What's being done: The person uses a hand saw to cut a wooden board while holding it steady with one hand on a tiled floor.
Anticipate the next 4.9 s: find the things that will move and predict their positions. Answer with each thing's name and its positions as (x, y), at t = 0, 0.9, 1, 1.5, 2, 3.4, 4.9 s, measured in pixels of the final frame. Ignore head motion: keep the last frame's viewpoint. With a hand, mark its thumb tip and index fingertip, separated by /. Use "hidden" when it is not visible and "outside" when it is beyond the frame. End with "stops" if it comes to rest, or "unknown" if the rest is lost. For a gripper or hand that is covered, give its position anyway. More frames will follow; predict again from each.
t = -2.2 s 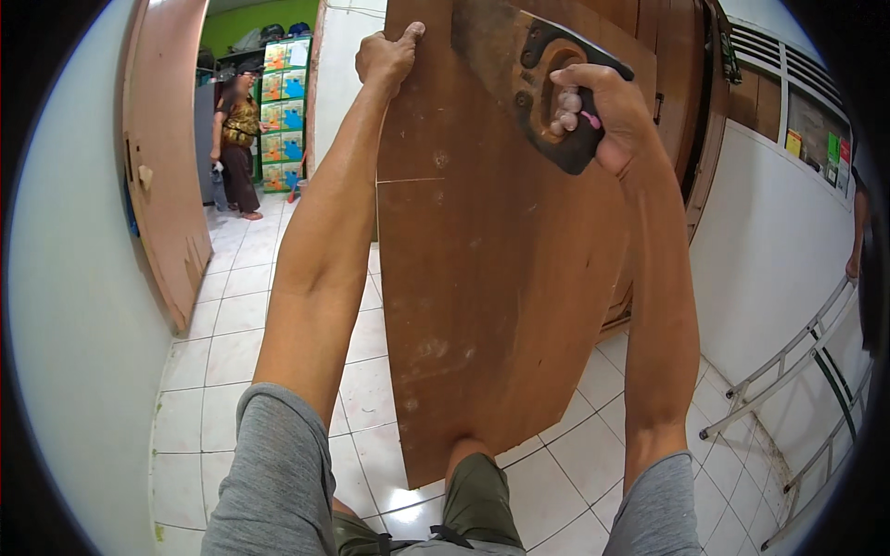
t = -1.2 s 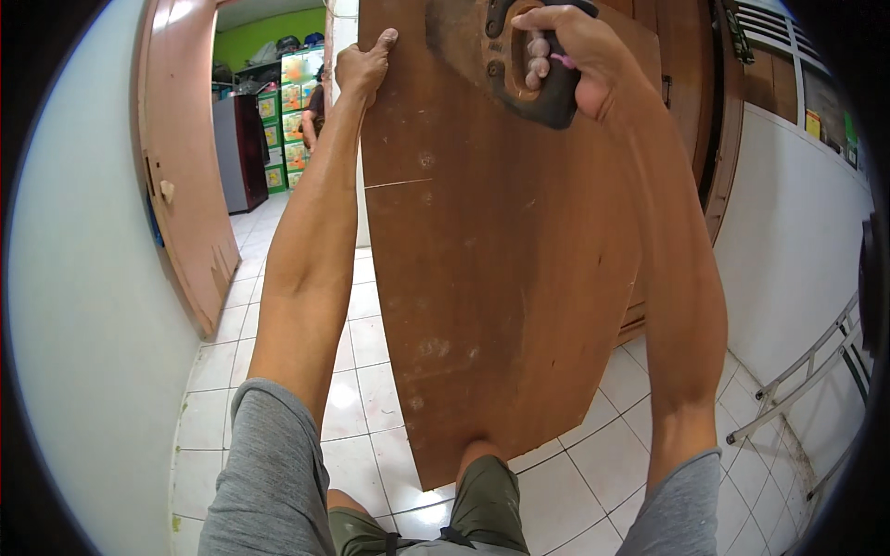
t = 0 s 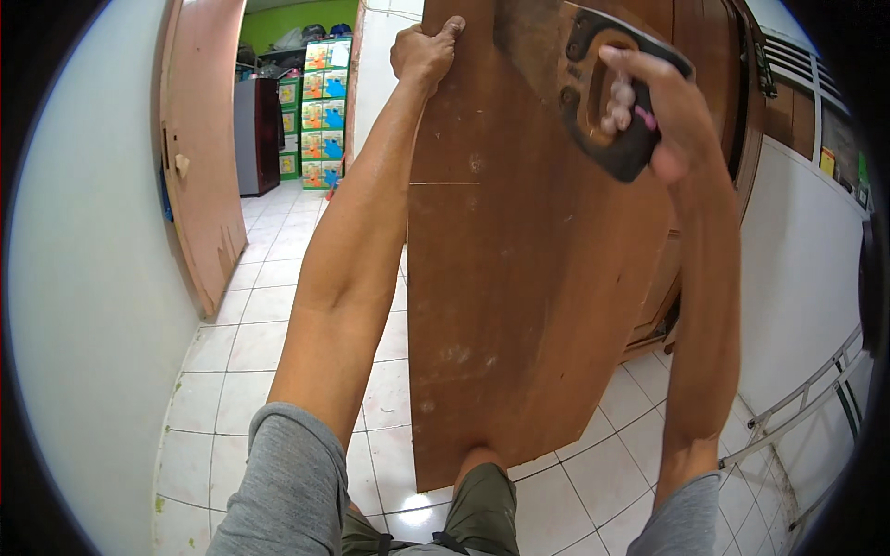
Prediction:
hand saw with black handle: (567, 63) (556, 110) (554, 107) (539, 184) (528, 160) (527, 227) (546, 123)
left hand: (462, 26)/(434, 44) (456, 29)/(430, 48) (461, 34)/(425, 50) (445, 35)/(421, 43) (441, 38)/(409, 49) (443, 37)/(408, 44) (445, 33)/(419, 39)
right hand: (608, 48)/(618, 67) (567, 132)/(573, 145) (566, 132)/(571, 146) (538, 242)/(540, 254) (523, 216)/(526, 237) (529, 303)/(527, 312) (535, 189)/(540, 211)

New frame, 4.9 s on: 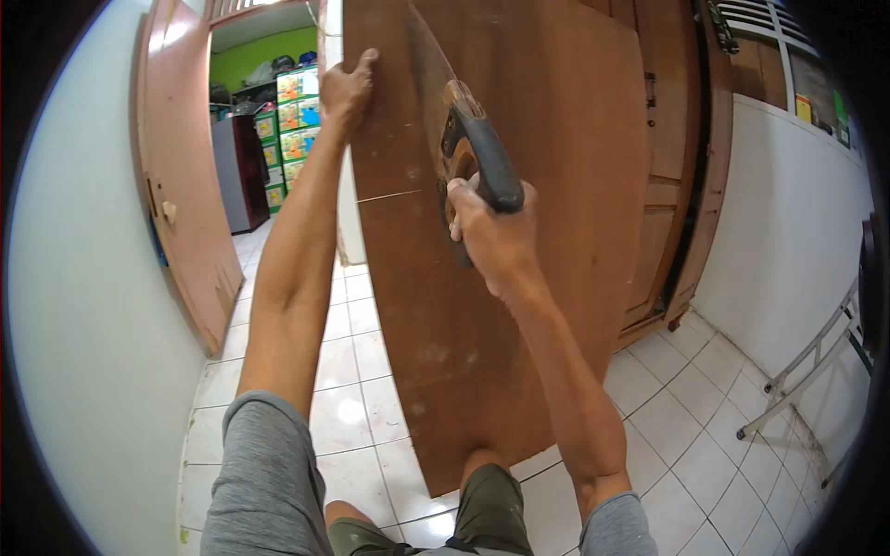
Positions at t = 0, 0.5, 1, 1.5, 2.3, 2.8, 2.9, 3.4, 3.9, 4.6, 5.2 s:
hand saw with black handle: (456, 118) (467, 127) (463, 126) (456, 126) (458, 143) (455, 198) (465, 220) (464, 205) (458, 218) (464, 227) (513, 233)
left hand: (374, 52)/(355, 62) (386, 50)/(365, 62) (391, 50)/(355, 70) (390, 47)/(360, 73) (399, 69)/(376, 82) (397, 73)/(378, 89) (396, 78)/(374, 88) (397, 78)/(378, 90) (401, 74)/(379, 90) (398, 75)/(384, 90) (403, 72)/(385, 85)
right hand: (459, 184)/(465, 204) (477, 185)/(486, 206) (464, 185)/(474, 209) (460, 197)/(465, 218) (453, 212)/(461, 233) (459, 292)/(460, 308) (470, 315)/(469, 327) (464, 303)/(469, 322) (456, 321)/(461, 326) (462, 327)/(470, 344) (537, 353)/(547, 369)

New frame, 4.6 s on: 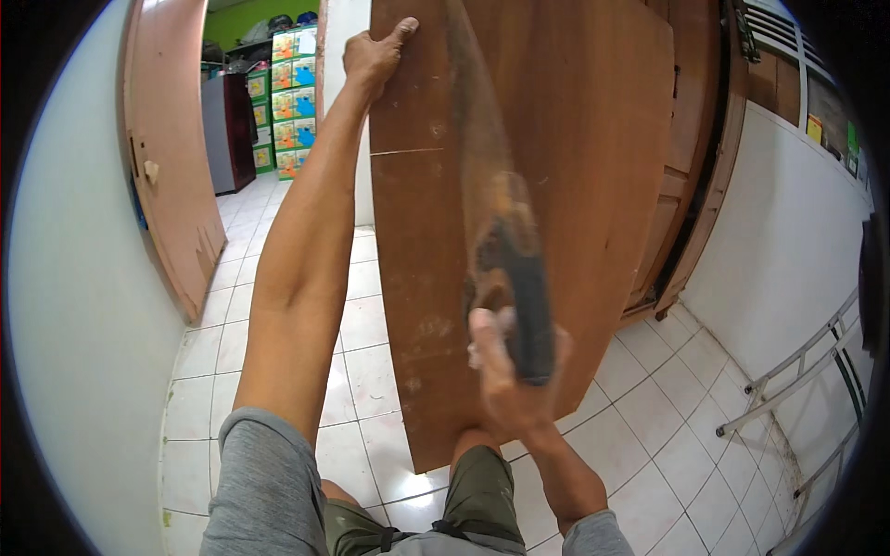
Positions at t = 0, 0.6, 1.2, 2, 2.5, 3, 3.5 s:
hand saw with black handle: (492, 195) (548, 208) (525, 153) (574, 110) (520, 50) (514, 139) (531, 45)
right hand: (484, 314)/(491, 334) (567, 348)/(577, 366) (548, 246)/(560, 274) (626, 161)/(635, 194) (549, 31)/(552, 38) (507, 206)/(516, 226) outside/(564, 8)

